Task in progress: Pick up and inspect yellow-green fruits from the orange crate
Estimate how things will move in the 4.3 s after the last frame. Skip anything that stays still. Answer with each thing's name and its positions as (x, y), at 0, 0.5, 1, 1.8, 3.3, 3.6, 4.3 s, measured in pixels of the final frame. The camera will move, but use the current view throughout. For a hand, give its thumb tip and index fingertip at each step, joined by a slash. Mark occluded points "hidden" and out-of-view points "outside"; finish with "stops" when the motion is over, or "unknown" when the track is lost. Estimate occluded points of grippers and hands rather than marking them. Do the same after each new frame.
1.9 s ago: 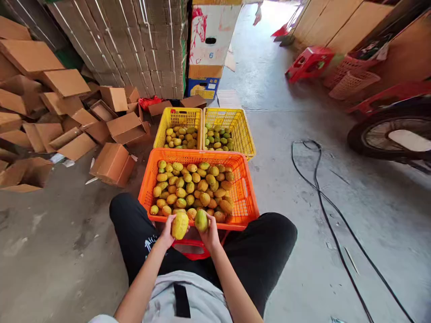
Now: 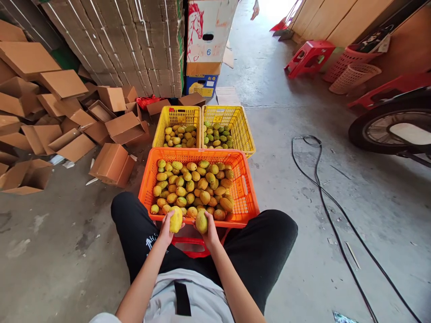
right hand: (203, 210)/(201, 213) (202, 209)/(199, 213) (194, 214)/(196, 213) unknown

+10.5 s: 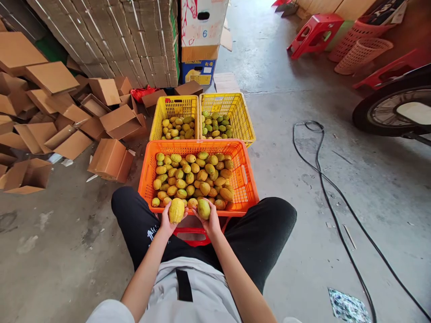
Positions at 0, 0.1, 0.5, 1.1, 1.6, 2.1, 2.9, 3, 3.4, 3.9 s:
left hand: (172, 201)/(181, 200) (171, 201)/(181, 200) (171, 202)/(183, 201) (181, 205)/(181, 201) (179, 204)/(177, 202) (178, 202)/(182, 199) (179, 204)/(176, 204) (179, 204)/(176, 204) (174, 203)/(182, 202) (182, 205)/(179, 204)
right hand: (206, 200)/(203, 198) (206, 200)/(203, 198) (205, 201)/(201, 199) (202, 201)/(202, 199) (203, 202)/(199, 200) (202, 201)/(199, 198) (204, 201)/(199, 198) (204, 201)/(199, 198) (206, 200)/(198, 200) (197, 204)/(198, 199)

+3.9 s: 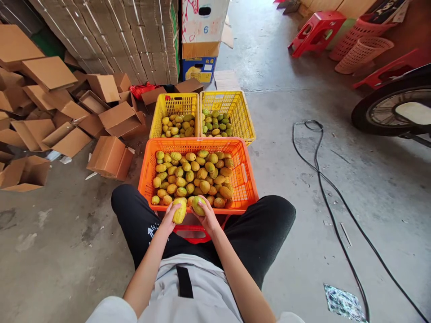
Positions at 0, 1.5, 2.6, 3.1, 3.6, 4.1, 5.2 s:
left hand: (182, 203)/(179, 201) (176, 199)/(180, 199) (175, 200)/(181, 199) (173, 200)/(181, 199) (178, 200)/(182, 201) (173, 199)/(181, 199) (171, 199)/(180, 199)

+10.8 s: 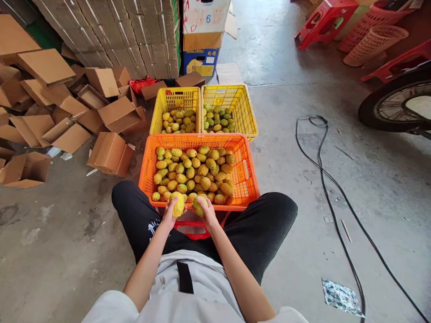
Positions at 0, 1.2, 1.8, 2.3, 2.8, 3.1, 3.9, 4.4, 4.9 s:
large yellow fruit: (177, 205) (178, 204) (178, 205) (179, 205) (176, 169) (177, 103) hidden hidden hidden
small green fruit: (200, 206) (200, 205) (201, 205) (220, 130) hidden hidden hidden hidden hidden
left hand: (178, 195)/(179, 196) (177, 197)/(181, 196) (175, 196)/(181, 197) (177, 197)/(182, 197) (168, 161)/(173, 158) (159, 129)/(168, 124) (176, 190)/(171, 182) (176, 188)/(169, 183) (167, 182)/(163, 177)
right hand: (197, 197)/(200, 198) (196, 198)/(200, 198) (202, 197)/(201, 196) (231, 137)/(222, 137) (207, 201)/(205, 200) (210, 199)/(209, 200) (213, 196)/(213, 201) (215, 199)/(213, 204) (215, 201)/(214, 205)

